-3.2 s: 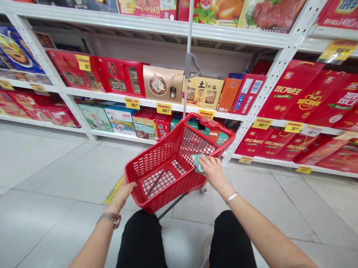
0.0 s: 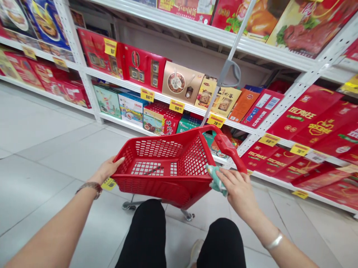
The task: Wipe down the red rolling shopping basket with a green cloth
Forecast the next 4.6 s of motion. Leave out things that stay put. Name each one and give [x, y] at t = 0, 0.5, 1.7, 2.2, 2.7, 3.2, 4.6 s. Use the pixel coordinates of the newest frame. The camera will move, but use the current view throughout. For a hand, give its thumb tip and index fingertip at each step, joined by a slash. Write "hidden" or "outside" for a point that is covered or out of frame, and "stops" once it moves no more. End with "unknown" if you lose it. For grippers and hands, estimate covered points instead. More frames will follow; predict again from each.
red rolling shopping basket: [171, 167] [169, 166] [191, 164] [182, 167] [180, 162] [178, 160] [203, 167]
green cloth: [217, 179] [232, 173] [144, 178] [215, 177] [203, 169] [163, 175] [277, 179]
left hand: [126, 158]/[125, 160] [115, 170]/[105, 171] [137, 168]/[138, 157] [136, 169]/[138, 157] [137, 170]/[136, 157] [133, 172]/[132, 159] [166, 165]/[168, 155]
right hand: [230, 183]/[216, 173] [239, 173]/[228, 165] [145, 184]/[138, 180] [224, 186]/[213, 180] [212, 174]/[203, 166] [169, 176]/[161, 171] [288, 185]/[274, 174]

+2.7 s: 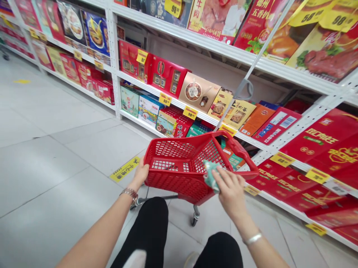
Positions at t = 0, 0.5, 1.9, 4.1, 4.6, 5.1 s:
red rolling shopping basket: [187, 165] [186, 163] [210, 174] [215, 179] [211, 178] [223, 187]
green cloth: [211, 175] [171, 174] [289, 201] [275, 218] [255, 200] [208, 199]
left hand: [148, 166]/[149, 153] [144, 167]/[145, 155] [174, 166]/[176, 157] [184, 163]/[186, 157] [180, 167]/[179, 160] [178, 177]/[177, 167]
right hand: [220, 182]/[211, 172] [176, 177]/[169, 171] [301, 210]/[285, 194] [285, 228]/[272, 211] [263, 209]/[256, 193] [211, 203]/[208, 194]

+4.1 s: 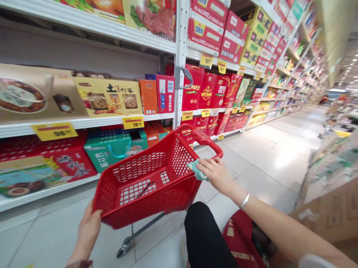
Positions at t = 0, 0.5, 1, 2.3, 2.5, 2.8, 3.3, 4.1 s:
red rolling shopping basket: [154, 179] [149, 184] [162, 181] [126, 192] [114, 191] [100, 198] [77, 213] [32, 232]
green cloth: [198, 170] [180, 173] [147, 219] [151, 206] [131, 236] [119, 249] [113, 213] outside
left hand: [100, 207]/[100, 196] [92, 223]/[88, 213] [97, 239]/[91, 226] [90, 216]/[83, 217] [100, 216]/[90, 213] [88, 226]/[65, 224] [24, 265]/[25, 241] outside
right hand: [204, 170]/[194, 166] [188, 174]/[178, 168] [154, 217]/[144, 215] [164, 201]/[146, 201] [149, 223]/[120, 230] [142, 229]/[107, 244] [134, 203]/[103, 213] [70, 241]/[14, 262]

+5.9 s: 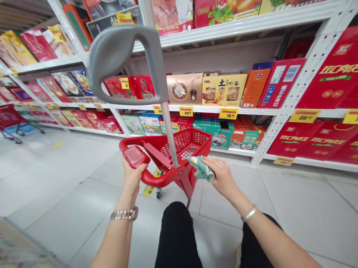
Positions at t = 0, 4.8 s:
green cloth: [202, 168] [194, 192]
left hand: [147, 163]/[129, 152] [163, 155]/[148, 147]
right hand: [206, 170]/[197, 162] [197, 195]/[192, 193]

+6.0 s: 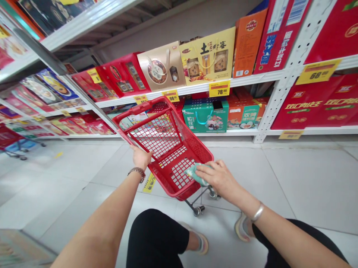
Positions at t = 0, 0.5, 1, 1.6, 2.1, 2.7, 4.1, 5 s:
red rolling shopping basket: [166, 149] [164, 151] [168, 158] [178, 158] [188, 157] [202, 151] [202, 149] [186, 155]
green cloth: [197, 174] [196, 167] [183, 170] [204, 141] [213, 143] [179, 181] [168, 198] [233, 136]
left hand: [153, 152]/[129, 146] [151, 148]/[135, 139] [154, 143]/[144, 132] [143, 153]/[130, 152] [149, 164]/[145, 168] [155, 150]/[156, 156] [160, 149]/[161, 153] [156, 155]/[145, 157]
right hand: [203, 175]/[195, 174] [204, 168]/[193, 167] [185, 171]/[179, 170] [209, 143]/[200, 140] [220, 145]/[210, 141] [177, 186]/[174, 183] [173, 203]/[165, 200] [240, 137]/[226, 133]

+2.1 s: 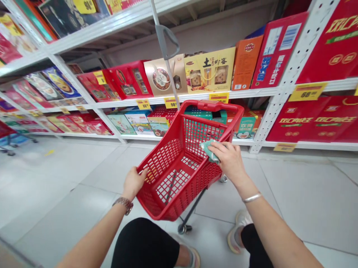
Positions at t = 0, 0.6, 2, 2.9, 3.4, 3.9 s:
red rolling shopping basket: [186, 162] [199, 158] [200, 155] [184, 160] [178, 163] [172, 166]
green cloth: [211, 150] [175, 186] [163, 203] [230, 145] [195, 164] [210, 166]
left hand: [146, 167]/[141, 171] [153, 153]/[154, 160] [158, 153]/[158, 157] [153, 159]/[142, 159] unknown
right hand: [218, 152]/[208, 148] [173, 191]/[170, 188] [167, 209]/[159, 205] [236, 146]/[224, 141] [201, 163]/[194, 162] [218, 167]/[205, 163]

